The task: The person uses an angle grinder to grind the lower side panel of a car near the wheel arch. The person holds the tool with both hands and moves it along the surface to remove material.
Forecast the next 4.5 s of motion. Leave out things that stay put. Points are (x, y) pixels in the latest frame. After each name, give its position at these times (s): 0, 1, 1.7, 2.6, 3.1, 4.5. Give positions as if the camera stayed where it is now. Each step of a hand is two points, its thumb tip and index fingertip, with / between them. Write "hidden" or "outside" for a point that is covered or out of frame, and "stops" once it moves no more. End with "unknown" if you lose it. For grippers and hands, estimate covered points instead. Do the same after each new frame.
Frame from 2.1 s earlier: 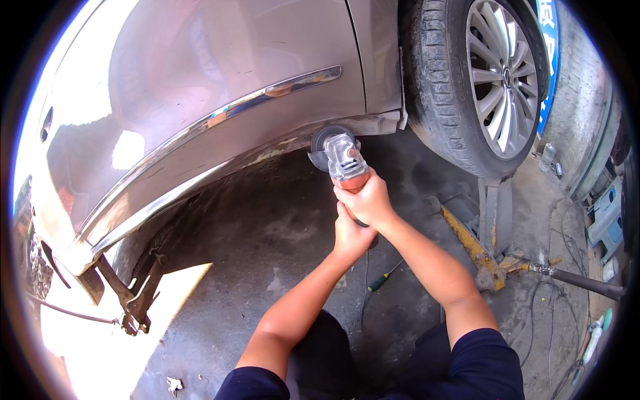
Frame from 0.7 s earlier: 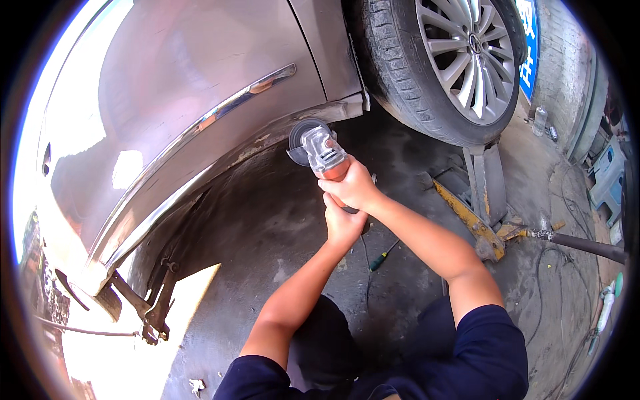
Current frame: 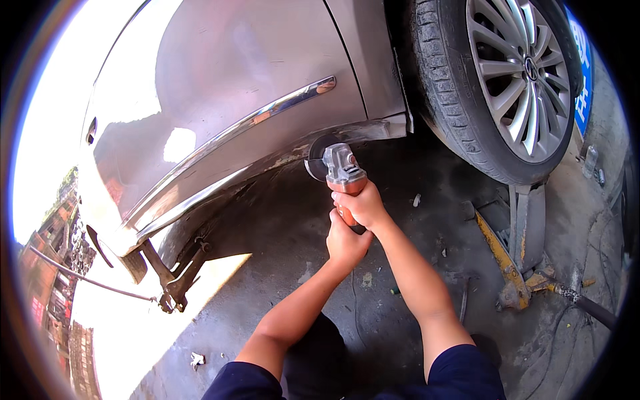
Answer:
orange and silver angle grinder: (344, 176) (345, 172) (364, 177) (350, 171) (357, 176) (328, 176)
left hand: (371, 224)/(341, 211) (377, 222)/(346, 210) (392, 229)/(364, 213) (385, 221)/(359, 199) (382, 228)/(354, 215) (356, 226)/(323, 215)
right hand: (334, 194)/(332, 182) (335, 190)/(336, 179) (349, 193)/(357, 185) (338, 189)/(357, 179) (344, 191)/(347, 181) (321, 192)/(313, 182)

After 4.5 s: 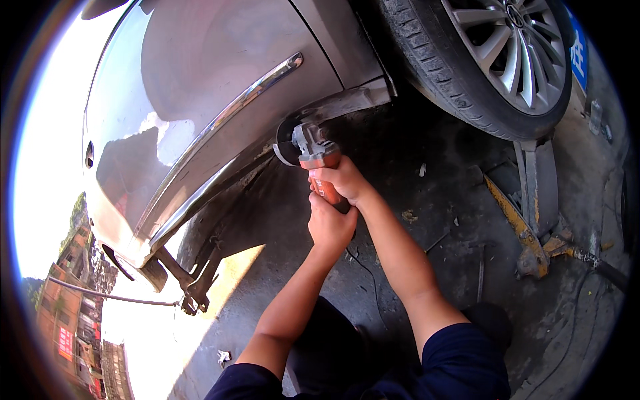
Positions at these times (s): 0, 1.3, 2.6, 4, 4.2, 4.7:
orange and silver angle grinder: (318, 155) (307, 162) (303, 164) (304, 162) stops
right hand: (312, 172)/(304, 163) (299, 179)/(294, 169) (296, 183)/(291, 174) (299, 180)/(293, 172) stops

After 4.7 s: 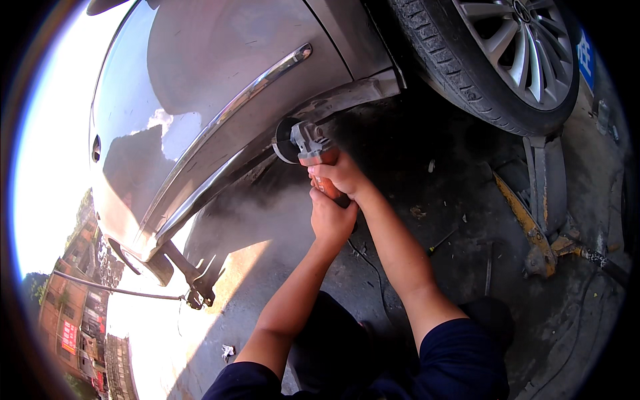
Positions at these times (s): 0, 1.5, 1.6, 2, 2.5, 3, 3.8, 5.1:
orange and silver angle grinder: (317, 151) (327, 146) (327, 146) (329, 145) (332, 143) (338, 140) (311, 158) (314, 155)
left hand: (355, 196)/(321, 192) (363, 194)/(329, 188) (363, 194)/(330, 188) (364, 194)/(332, 187) (367, 193)/(334, 186) (372, 192)/(338, 182) (353, 200)/(322, 195) (353, 197)/(322, 193)
right hand: (310, 170)/(303, 161) (320, 164)/(313, 156) (320, 165)/(313, 156) (323, 164)/(315, 155) (326, 162)/(319, 154) (331, 159)/(323, 150) (305, 178)/(300, 168) (307, 174)/(303, 164)

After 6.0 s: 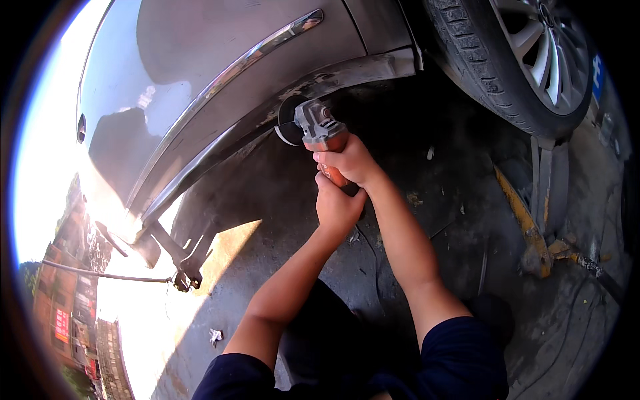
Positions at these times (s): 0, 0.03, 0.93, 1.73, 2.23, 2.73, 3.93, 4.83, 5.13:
orange and silver angle grinder: (323, 134) (322, 136) (318, 131) (345, 123) (348, 121) (356, 119) (347, 120) (356, 127) (371, 123)
left hand: (364, 184)/(330, 175) (363, 185)/(329, 176) (357, 181)/(324, 173) (382, 175)/(347, 164) (384, 175)/(349, 163) (390, 175)/(355, 162) (389, 173)/(354, 160) (406, 175)/(372, 151) (422, 171)/(381, 139)
right hand: (317, 156)/(311, 142) (316, 158)/(310, 143) (309, 152)/(306, 143) (336, 143)/(330, 130) (339, 141)/(335, 128) (347, 139)/(341, 124) (336, 142)/(340, 129) (343, 146)/(364, 130) (355, 142)/(375, 125)

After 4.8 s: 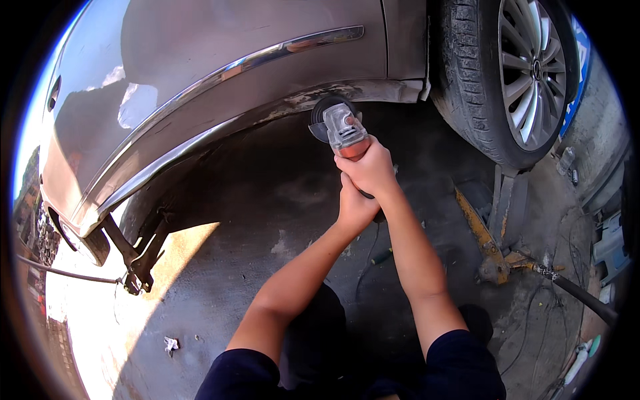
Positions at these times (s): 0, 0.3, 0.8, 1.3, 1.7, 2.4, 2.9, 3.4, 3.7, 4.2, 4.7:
orange and silver angle grinder: (349, 140) (365, 139) (359, 137) (351, 139) (351, 137) (360, 135) (355, 137) (358, 139) (363, 138) stops
left hand: (390, 190)/(359, 165) (406, 187)/(369, 155) (403, 183)/(362, 152) (394, 178)/(377, 160) (396, 179)/(357, 150) (402, 181)/(378, 156) (398, 181)/(359, 150) (398, 184)/(360, 153) (402, 185)/(367, 155) stops
right hand: (337, 157)/(355, 144) (350, 155)/(368, 141) (344, 156)/(362, 141) (337, 159)/(355, 141) (337, 158)/(354, 139) (346, 153)/(364, 140) (340, 155)/(358, 138) (344, 155)/(361, 140) (349, 155)/(365, 139) unknown

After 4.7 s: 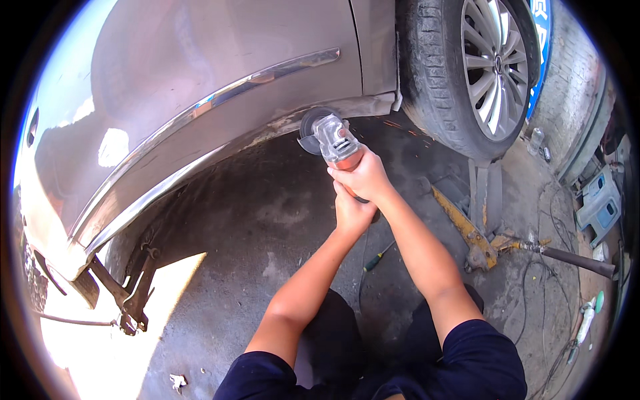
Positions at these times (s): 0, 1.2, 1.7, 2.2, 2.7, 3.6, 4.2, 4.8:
orange and silver angle grinder: (341, 150) (344, 150) (348, 149) (335, 154) (351, 150) (349, 151) (357, 149) (365, 149)
left hand: (381, 191)/(346, 169) (384, 193)/(352, 175) (385, 194)/(354, 175) (376, 191)/(343, 172) (387, 191)/(350, 159) (385, 190)/(357, 167) (389, 192)/(360, 175) unknown
right hand: (330, 170)/(341, 153) (333, 167)/(345, 153) (336, 165)/(348, 153) (325, 171)/(339, 156) (340, 165)/(356, 153) (338, 166)/(352, 154) (346, 164)/(357, 152) (352, 162)/(364, 151)

